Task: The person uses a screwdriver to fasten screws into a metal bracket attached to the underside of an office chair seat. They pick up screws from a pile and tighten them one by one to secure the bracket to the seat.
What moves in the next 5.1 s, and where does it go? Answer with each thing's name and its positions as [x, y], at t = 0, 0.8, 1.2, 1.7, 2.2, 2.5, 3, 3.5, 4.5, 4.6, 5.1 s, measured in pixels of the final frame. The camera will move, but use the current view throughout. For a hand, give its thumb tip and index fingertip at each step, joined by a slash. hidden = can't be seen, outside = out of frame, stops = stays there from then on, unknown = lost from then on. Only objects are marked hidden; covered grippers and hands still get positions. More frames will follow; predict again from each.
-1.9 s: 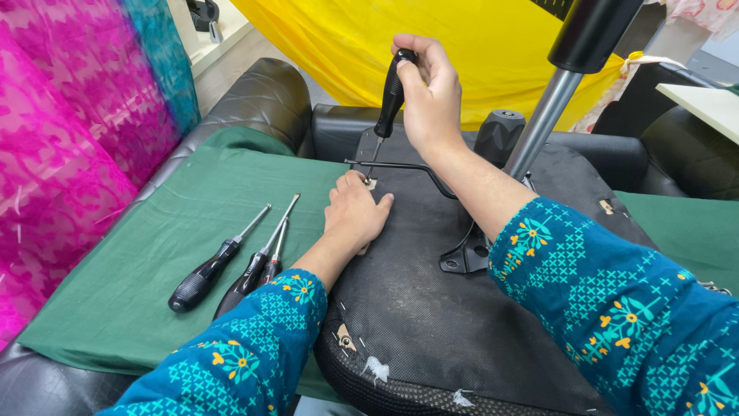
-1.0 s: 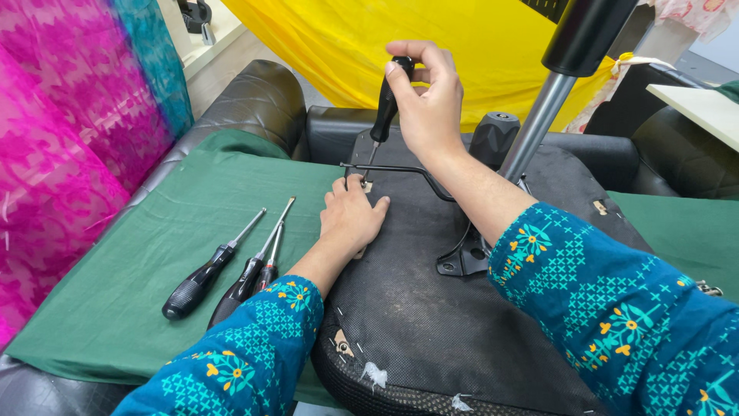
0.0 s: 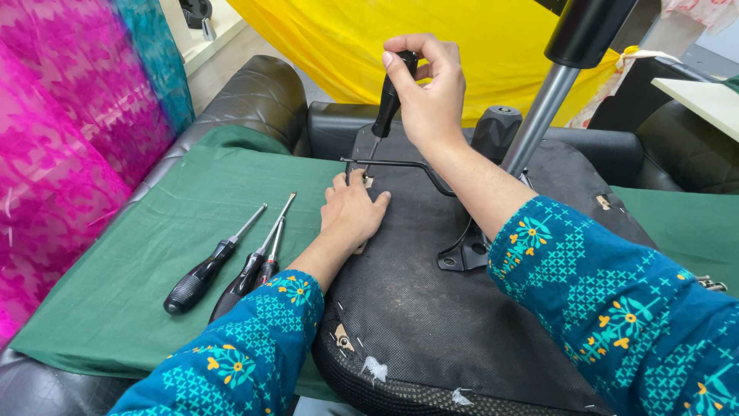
right hand: [391, 60]/[393, 51] [411, 57]/[402, 41] [404, 59]/[404, 32] [401, 57]/[402, 42] [400, 58]/[403, 44] [402, 61]/[410, 45] [410, 54]/[404, 37] [417, 61]/[415, 40] [400, 61]/[407, 32] [406, 61]/[413, 29] [403, 59]/[404, 39]

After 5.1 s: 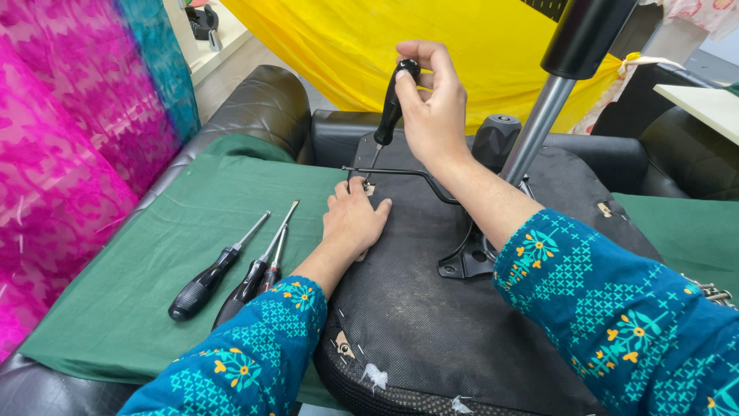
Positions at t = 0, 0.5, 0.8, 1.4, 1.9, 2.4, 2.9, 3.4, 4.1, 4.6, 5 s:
black-handled screwdriver: [389, 119] [391, 119] [392, 119] [392, 120] [390, 121] [391, 121] [394, 121] [398, 124] [445, 175] [437, 206] [425, 208]
left hand: [389, 203]/[358, 180] [388, 203]/[360, 179] [388, 201]/[356, 181] [388, 202]/[359, 177] [387, 202]/[355, 181] [387, 202]/[354, 183] [386, 201]/[356, 179] [386, 202]/[354, 182] [369, 185]/[359, 185] [373, 183]/[365, 178] [364, 184]/[361, 184]
right hand: [401, 71]/[402, 52] [401, 66]/[403, 52] [409, 68]/[403, 51] [401, 72]/[405, 57] [405, 67]/[399, 50] [410, 70]/[405, 49] [409, 76]/[405, 49] [401, 89]/[411, 62] [468, 175]/[469, 171] [451, 211]/[446, 188] [437, 226]/[435, 198]

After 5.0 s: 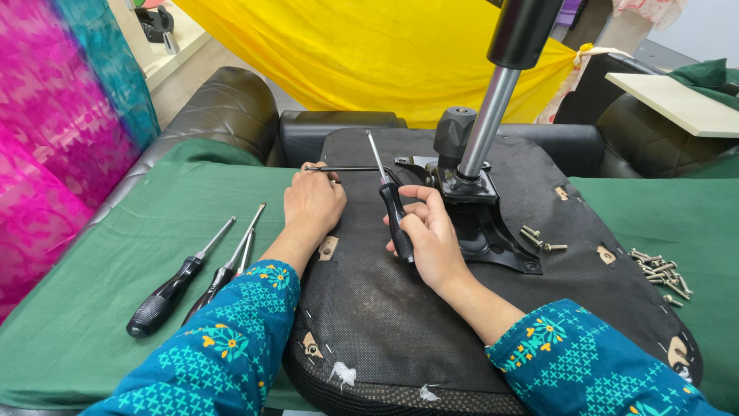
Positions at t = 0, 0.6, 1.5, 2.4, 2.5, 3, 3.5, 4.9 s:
right hand: [405, 219]/[402, 193] [399, 223]/[396, 199] [396, 224]/[394, 198] [396, 225]/[392, 202] stops

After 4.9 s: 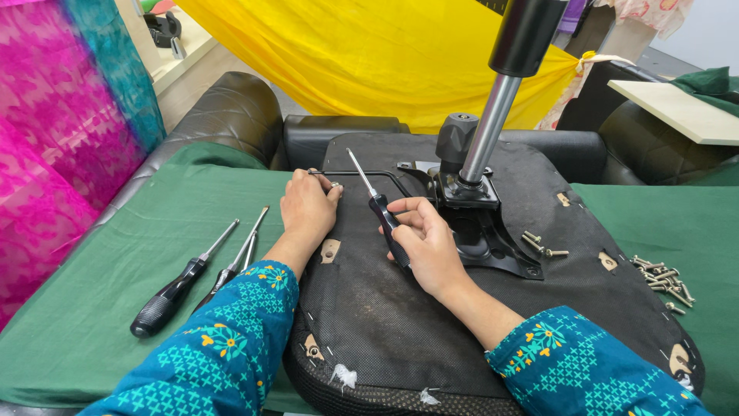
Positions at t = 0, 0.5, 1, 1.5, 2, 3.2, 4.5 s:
black-handled screwdriver: [382, 211] [383, 211] [381, 211] [381, 212] [382, 213] [613, 214] [624, 218]
silver screw: [334, 185] [335, 184] [334, 184] [333, 183] hidden [547, 234] hidden
left hand: [341, 190]/[329, 191] [340, 189]/[332, 185] [339, 189]/[338, 182] [346, 184]/[329, 187] [345, 179]/[330, 188] [565, 250]/[543, 232] [557, 251]/[549, 250]
right hand: [395, 229]/[391, 209] [394, 229]/[391, 208] [394, 229]/[389, 210] [392, 229]/[388, 211] [394, 230]/[390, 211] [560, 234]/[587, 233] [583, 227]/[593, 234]

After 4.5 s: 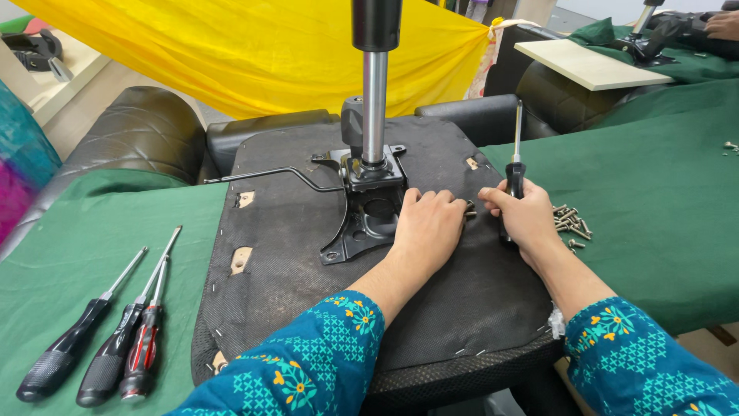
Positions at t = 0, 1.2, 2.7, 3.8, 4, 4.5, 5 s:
black-handled screwdriver: [515, 177] [513, 182] [552, 196] [498, 205] [497, 192] [467, 192] [503, 193]
silver screw: hidden hidden hidden [461, 231] [451, 230] [441, 234] [446, 226]
left hand: [461, 218]/[455, 219] [459, 219]/[463, 203] [448, 246]/[435, 223] [430, 249]/[434, 209] [433, 251]/[438, 203] [438, 250]/[433, 220] [448, 237]/[436, 235]
right hand: [483, 191]/[493, 196] [493, 190]/[490, 183] [544, 221]/[555, 215] [466, 218]/[482, 211] [455, 219]/[476, 205] [442, 231]/[462, 217] [480, 187]/[483, 204]

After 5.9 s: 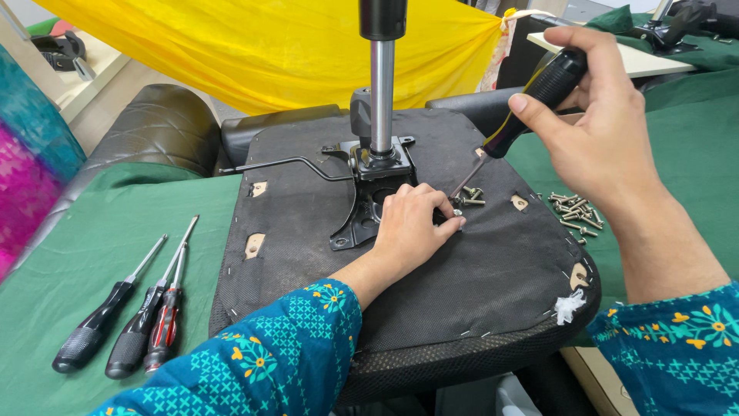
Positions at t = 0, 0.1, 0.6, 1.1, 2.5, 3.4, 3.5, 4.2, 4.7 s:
black-handled screwdriver: [520, 119] [519, 121] [517, 124] [499, 122] [484, 128] [478, 124] [482, 126] [488, 123] [484, 128]
left hand: [461, 223]/[448, 219] [460, 224]/[447, 222] [457, 225]/[448, 222] [456, 225]/[448, 221] [464, 225]/[456, 216] [460, 223]/[460, 217] [470, 223]/[455, 210] [468, 220]/[458, 206] [456, 221]/[464, 212]
right hand: [521, 106]/[558, 44] [511, 104]/[546, 43] [511, 105]/[541, 32] [531, 63]/[510, 26] [502, 65]/[487, 39] [497, 69]/[489, 36] [490, 72]/[496, 44] [520, 59]/[498, 29] [506, 65]/[494, 41]

